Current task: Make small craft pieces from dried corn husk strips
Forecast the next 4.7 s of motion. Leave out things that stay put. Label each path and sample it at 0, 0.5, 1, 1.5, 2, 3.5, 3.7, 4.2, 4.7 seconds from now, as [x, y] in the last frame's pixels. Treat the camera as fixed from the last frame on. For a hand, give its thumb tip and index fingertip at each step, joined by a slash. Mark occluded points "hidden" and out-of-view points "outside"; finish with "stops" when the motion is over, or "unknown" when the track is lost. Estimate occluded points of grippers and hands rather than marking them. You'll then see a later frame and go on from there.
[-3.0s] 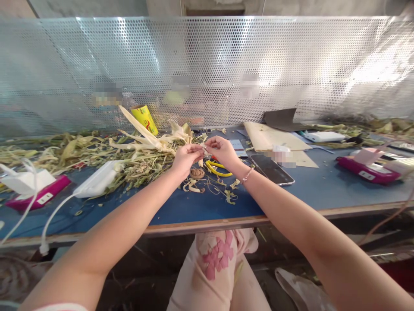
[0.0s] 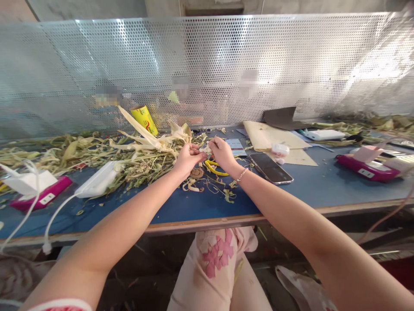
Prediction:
left hand: [206, 154]/[198, 148] [207, 155]/[202, 151] [203, 155]/[203, 153] [204, 155]/[203, 152] [207, 154]/[204, 151] [205, 152]/[204, 153] [204, 153]/[204, 151] [204, 157]/[198, 160] [203, 158]/[199, 161]

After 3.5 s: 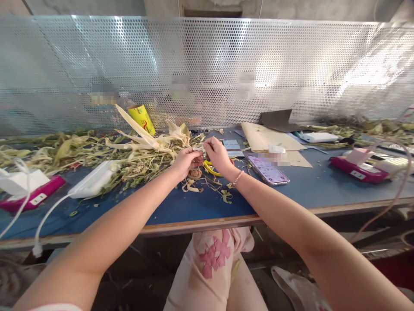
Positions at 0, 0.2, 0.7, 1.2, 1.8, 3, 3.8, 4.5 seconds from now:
left hand: [203, 153]/[202, 154] [202, 153]/[203, 152] [202, 158]/[196, 161] [201, 159]/[197, 161] [203, 159]/[197, 162] [199, 144]/[196, 152] [198, 144]/[196, 152] [190, 139]/[188, 149]

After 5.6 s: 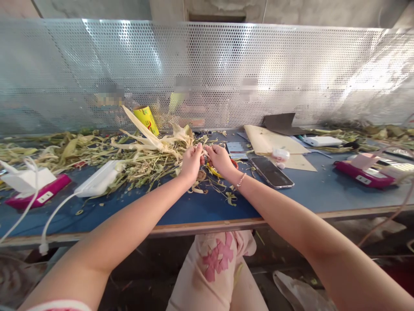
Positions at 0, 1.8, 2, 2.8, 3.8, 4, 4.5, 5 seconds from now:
right hand: [204, 145]/[211, 156] [200, 149]/[209, 156] [201, 148]/[209, 154] [199, 152]/[207, 157] [199, 152]/[207, 158] [201, 150]/[208, 155] [210, 141]/[213, 149] [207, 142]/[211, 149]

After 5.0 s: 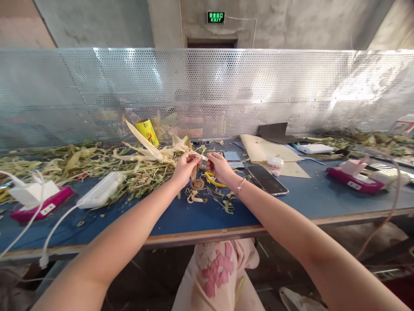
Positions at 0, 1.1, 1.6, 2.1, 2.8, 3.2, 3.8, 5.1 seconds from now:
small pale corn husk strip: [202, 157] [200, 159] [199, 159] [194, 160] [189, 158] [192, 161] [201, 162] [201, 159]
red-handled scissors: [227, 172] [227, 172] [227, 172] [227, 172] [217, 170] [213, 169] [209, 171] hidden
left hand: [202, 157]/[197, 157] [199, 158]/[197, 160] [195, 154]/[193, 157] [191, 149]/[192, 157] [189, 160]/[192, 162] [189, 162]/[191, 163] [201, 165]/[201, 162] [203, 159]/[201, 163]
right hand: [205, 153]/[209, 160] [205, 158]/[206, 159] [206, 159]/[207, 160] [205, 166]/[203, 166] [203, 174]/[194, 174] [202, 171]/[197, 172] [204, 165]/[205, 163] [201, 165]/[201, 162]

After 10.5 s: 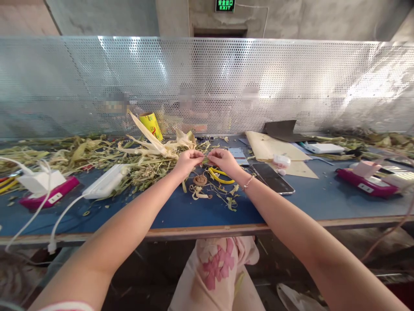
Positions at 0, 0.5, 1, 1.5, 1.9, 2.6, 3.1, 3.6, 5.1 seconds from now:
small pale corn husk strip: [206, 156] [205, 157] [206, 158] [206, 158] [206, 159] [198, 151] [198, 153] [198, 154] [176, 147]
red-handled scissors: hidden hidden hidden hidden hidden [214, 166] [216, 165] [216, 164] [200, 157]
left hand: [206, 159]/[204, 157] [206, 158]/[204, 157] [206, 159]/[204, 157] [205, 163]/[205, 161] [205, 163]/[205, 165] [198, 156]/[200, 148] [198, 154]/[198, 151] [198, 156]/[196, 149] [178, 146]/[170, 146]
right hand: [206, 158]/[208, 158] [206, 159]/[208, 159] [206, 159]/[209, 158] [207, 161]/[209, 157] [208, 160]/[210, 153] [218, 173]/[217, 168] [216, 173]/[218, 165] [217, 173]/[218, 165] [202, 170]/[204, 157]

